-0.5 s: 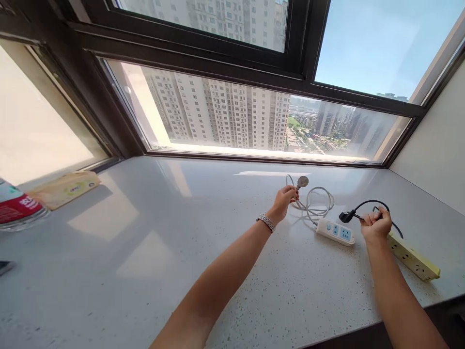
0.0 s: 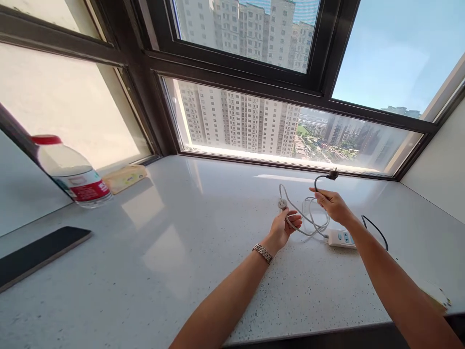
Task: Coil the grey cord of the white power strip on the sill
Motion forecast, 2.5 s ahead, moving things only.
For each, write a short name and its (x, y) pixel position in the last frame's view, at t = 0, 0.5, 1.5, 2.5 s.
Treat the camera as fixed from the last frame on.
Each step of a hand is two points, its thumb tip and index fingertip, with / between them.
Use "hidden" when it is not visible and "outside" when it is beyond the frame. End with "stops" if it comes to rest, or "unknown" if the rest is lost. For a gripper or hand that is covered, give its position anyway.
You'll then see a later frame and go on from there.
white power strip with grey cord: (343, 238) (341, 241) (402, 255) (424, 248)
yellow power strip with black cord: (421, 291) (410, 279) (430, 267) (413, 233)
left hand: (288, 208)/(295, 213) (268, 204)/(276, 203) (146, 177)/(156, 179) (166, 192)/(173, 195)
right hand: (313, 193)/(309, 192) (293, 240)/(292, 247) (352, 222)/(357, 230) (382, 230)/(381, 229)

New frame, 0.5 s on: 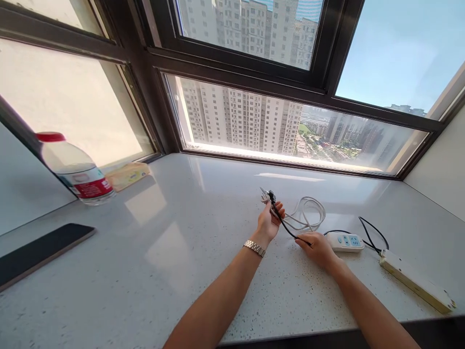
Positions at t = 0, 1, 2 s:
white power strip with grey cord: (344, 241) (408, 256) (431, 250)
yellow power strip with black cord: (416, 281) (438, 270) (420, 234)
left hand: (271, 202)/(279, 202) (150, 174)/(160, 176) (169, 190)/(177, 193)
right hand: (296, 239)/(294, 246) (355, 222)/(360, 230) (386, 230)/(384, 229)

